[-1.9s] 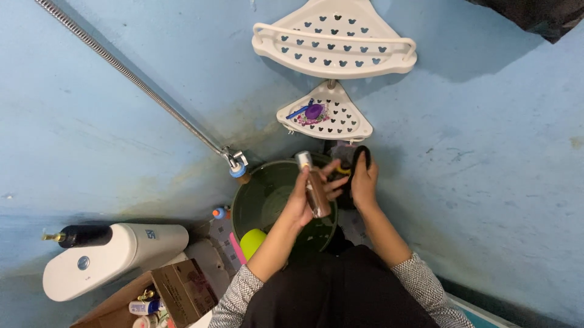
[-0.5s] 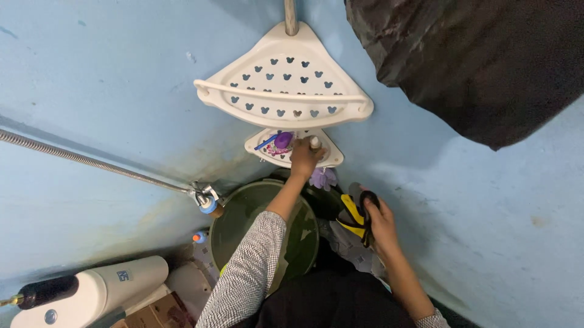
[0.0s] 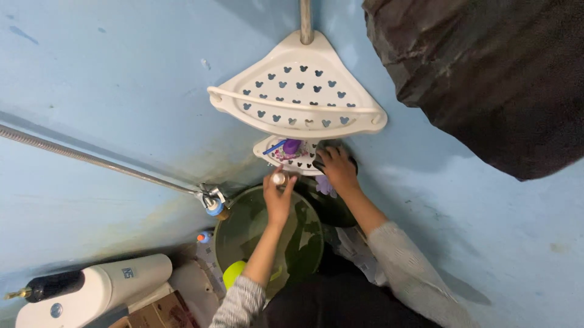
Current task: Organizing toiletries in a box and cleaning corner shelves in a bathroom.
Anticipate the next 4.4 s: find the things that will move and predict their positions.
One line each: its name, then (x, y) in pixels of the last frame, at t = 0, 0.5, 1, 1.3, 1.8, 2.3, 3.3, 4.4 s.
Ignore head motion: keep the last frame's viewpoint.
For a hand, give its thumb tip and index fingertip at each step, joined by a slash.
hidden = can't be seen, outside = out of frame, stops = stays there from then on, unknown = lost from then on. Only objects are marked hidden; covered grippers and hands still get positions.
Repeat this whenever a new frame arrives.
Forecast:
small brown spray bottle with white cap: (279, 179) (253, 197) (297, 158) (323, 139) stops
grey and yellow cleaning cloth: (325, 160) (341, 163) (361, 205) (384, 229) (387, 234) (359, 138) (289, 119) (256, 102)
left hand: (294, 179)/(282, 167) (270, 195)/(258, 183) (309, 162)/(299, 150) (330, 141)/(323, 133) (330, 140)/(318, 121) (264, 213)/(254, 193) (207, 246)/(201, 232) (185, 268)/(181, 255)
right hand: (321, 166)/(320, 148) (325, 167)/(331, 162) (378, 192)/(365, 192) (398, 223)/(388, 217) (396, 232)/(393, 221) (370, 163)/(352, 137) (271, 142)/(265, 108) (232, 111)/(219, 80)

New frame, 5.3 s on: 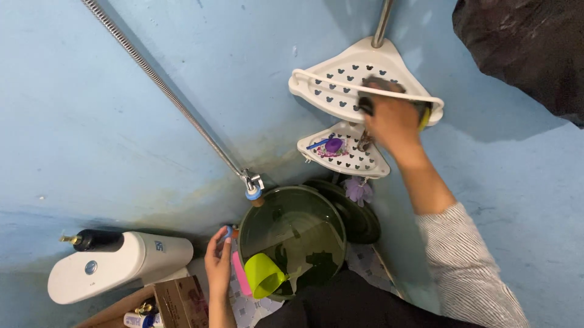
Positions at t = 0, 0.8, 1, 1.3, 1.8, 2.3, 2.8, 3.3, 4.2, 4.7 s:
grey and yellow cleaning cloth: (389, 98) (353, 98) (298, 64) (306, 73) (404, 92) (345, 191) (335, 198) (337, 228) (343, 216) (335, 222)
left hand: (229, 240)/(225, 229) (208, 259)/(204, 250) (206, 259)/(202, 249) (202, 260)/(198, 250) (218, 239)/(214, 228) (303, 197)/(308, 185) (321, 199)/(325, 188) (335, 239)/(329, 211) (297, 228)/(299, 214) (298, 204)/(323, 205)
right hand: (362, 117)/(363, 87) (340, 112)/(323, 96) (274, 87)/(270, 47) (303, 87)/(306, 61) (400, 105)/(407, 89) (362, 188)/(353, 180) (349, 224)/(363, 187) (353, 211)/(358, 195) (391, 193)/(387, 185) (330, 226)/(329, 201)

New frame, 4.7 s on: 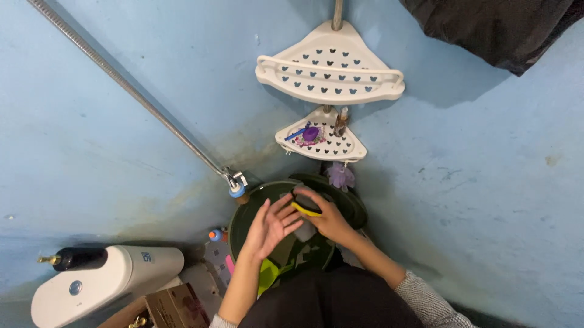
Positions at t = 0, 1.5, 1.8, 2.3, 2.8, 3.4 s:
grey and yellow cleaning cloth: (306, 210) (298, 66) (332, 55) (351, 70) (351, 74) (382, 109)
left hand: (267, 198)/(293, 195) (206, 223)/(214, 215) (197, 234)/(207, 226) (195, 238)/(203, 230) (195, 241)/(202, 233) (196, 234)/(203, 227)
right hand: (301, 214)/(297, 191) (280, 79)/(281, 55) (305, 68)/(314, 45) (333, 87)/(346, 59) (342, 91)/(353, 62) (388, 122)/(382, 104)

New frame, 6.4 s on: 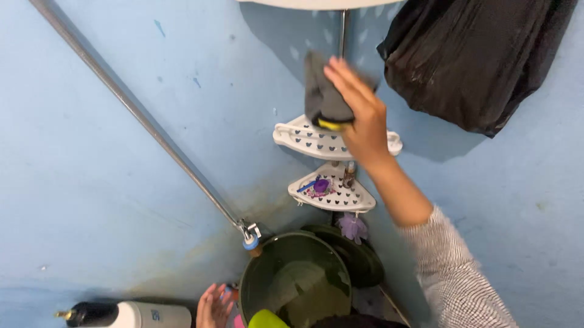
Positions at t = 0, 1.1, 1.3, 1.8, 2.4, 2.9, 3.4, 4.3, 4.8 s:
grey and yellow cleaning cloth: (328, 95) outside outside outside outside outside outside outside outside
left hand: (208, 296)/(213, 286) outside/(225, 323) outside outside outside outside outside outside outside
right hand: (334, 102)/(328, 71) (249, 316)/(241, 314) outside outside outside outside outside outside outside

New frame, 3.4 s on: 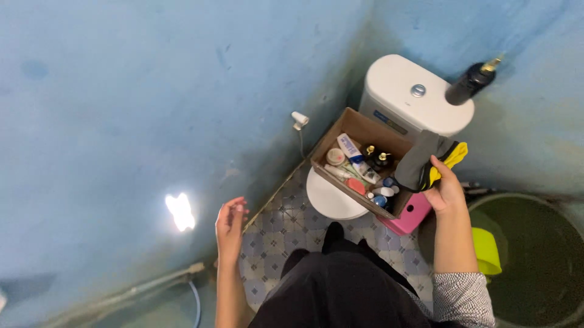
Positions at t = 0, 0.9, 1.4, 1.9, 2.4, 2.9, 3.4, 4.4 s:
grey and yellow cleaning cloth: (429, 161) (441, 153) (455, 171) (463, 173) (475, 220) (473, 237) (472, 232) (460, 201)
white air freshener aerosol can: hidden (408, 141) (408, 141) (408, 141) (396, 147) (385, 152) (375, 156) (405, 121)
left hand: (240, 206)/(243, 199) (331, 112)/(335, 113) (369, 128)/(371, 128) (383, 152)/(384, 151) (378, 160)/(379, 158) (375, 162)/(373, 163) (375, 162)/(373, 163) (404, 123)/(403, 120)
right hand: (433, 157)/(425, 151) (444, 150)/(440, 148) (459, 168)/(460, 169) (465, 169)/(468, 170) (471, 217)/(481, 220) (470, 233)/(481, 237) (468, 228)/(481, 231) (455, 197)/(461, 201)

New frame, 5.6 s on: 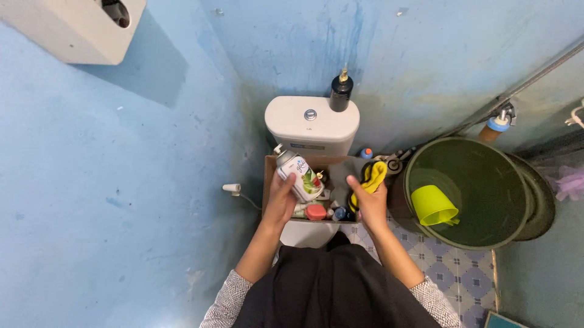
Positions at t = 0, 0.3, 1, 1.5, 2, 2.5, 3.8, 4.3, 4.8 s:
grey and yellow cleaning cloth: (358, 181) (309, 190) (318, 179) (321, 172) (321, 173) (324, 183) (332, 179) stops
white air freshener aerosol can: (299, 175) (296, 166) (301, 185) (306, 181) (307, 183) (310, 186) stops
left hand: (292, 174)/(291, 160) (288, 168)/(306, 166) (288, 171)/(302, 167) (290, 166)/(308, 164) (291, 168)/(306, 164) (300, 173)/(311, 166) (317, 202)/(314, 176) (326, 205)/(314, 175) (326, 200)/(314, 170)
right hand: (349, 178)/(359, 172) (307, 216)/(303, 189) (322, 200)/(316, 178) (325, 197)/(319, 173) (327, 198)/(319, 175) (329, 205)/(321, 185) (337, 190)/(332, 174) (346, 166)/(340, 171) (340, 174)/(335, 171)

